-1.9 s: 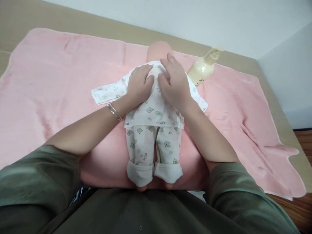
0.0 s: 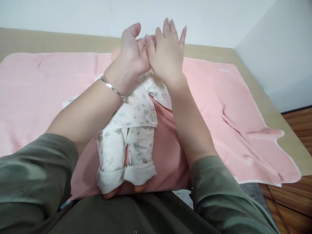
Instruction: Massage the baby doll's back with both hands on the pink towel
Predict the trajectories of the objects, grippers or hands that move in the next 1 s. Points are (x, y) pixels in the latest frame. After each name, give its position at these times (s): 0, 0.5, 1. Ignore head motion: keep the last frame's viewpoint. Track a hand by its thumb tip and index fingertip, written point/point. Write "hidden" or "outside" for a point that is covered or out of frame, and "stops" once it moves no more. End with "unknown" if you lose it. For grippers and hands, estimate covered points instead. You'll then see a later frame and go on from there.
right hand: (149, 35)/(154, 32) (154, 33)/(148, 47) (160, 37)/(155, 46)

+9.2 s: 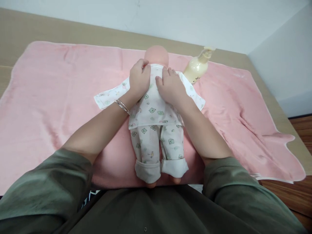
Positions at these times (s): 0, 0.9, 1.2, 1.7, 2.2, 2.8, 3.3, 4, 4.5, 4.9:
left hand: (148, 65)/(152, 64) (144, 68)/(150, 65) (146, 68)/(152, 65) (149, 74)/(152, 64) (155, 74)/(157, 71) (156, 78)/(158, 76) (155, 83)/(154, 81) (151, 73)/(151, 80) (150, 74)/(153, 79) (156, 80)/(159, 72)
right hand: (156, 78)/(162, 68) (149, 84)/(142, 73) (157, 77)/(163, 68) (163, 74)/(154, 64) (160, 82)/(163, 77) (161, 76)/(161, 77) (160, 72)/(161, 73) (158, 75)/(160, 72) (157, 75)/(159, 73) (159, 79)/(160, 75)

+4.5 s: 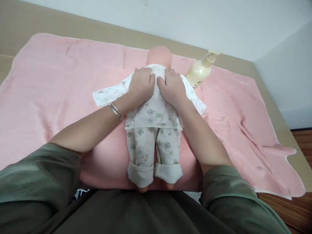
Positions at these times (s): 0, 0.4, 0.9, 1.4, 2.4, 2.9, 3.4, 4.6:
left hand: (152, 74)/(154, 79) (158, 80)/(161, 73) (155, 76)/(156, 76) (154, 75)/(156, 76) (159, 84)/(163, 75) (151, 74)/(153, 78) (153, 77)/(156, 77) (154, 81)/(157, 75)
right hand: (159, 75)/(162, 73) (161, 80)/(163, 76) (159, 76)/(165, 67) (158, 80)/(158, 73) (160, 73)/(161, 74) (156, 83)/(153, 74) (157, 77)/(159, 73) (159, 74)/(160, 78)

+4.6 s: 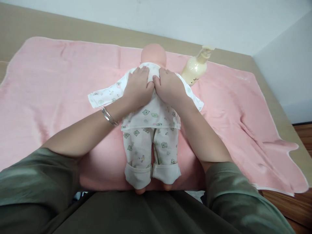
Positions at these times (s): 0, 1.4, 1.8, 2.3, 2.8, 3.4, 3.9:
left hand: (149, 80)/(152, 74) (150, 76)/(150, 77) (144, 74)/(148, 72) (145, 72)/(148, 70) (144, 76)/(147, 70) (165, 83)/(164, 67) unknown
right hand: (153, 73)/(155, 77) (155, 75)/(155, 74) (153, 76)/(150, 64) (149, 80)/(147, 73) (153, 76)/(149, 63) (213, 33)/outside (198, 44)/(198, 27)

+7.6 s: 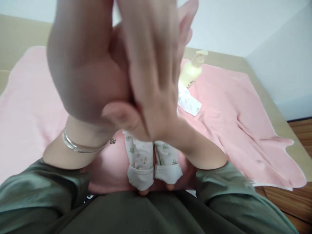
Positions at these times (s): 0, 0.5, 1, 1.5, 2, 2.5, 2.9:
baby doll in white printed pajamas: (151, 144) (151, 144) (150, 118) stops

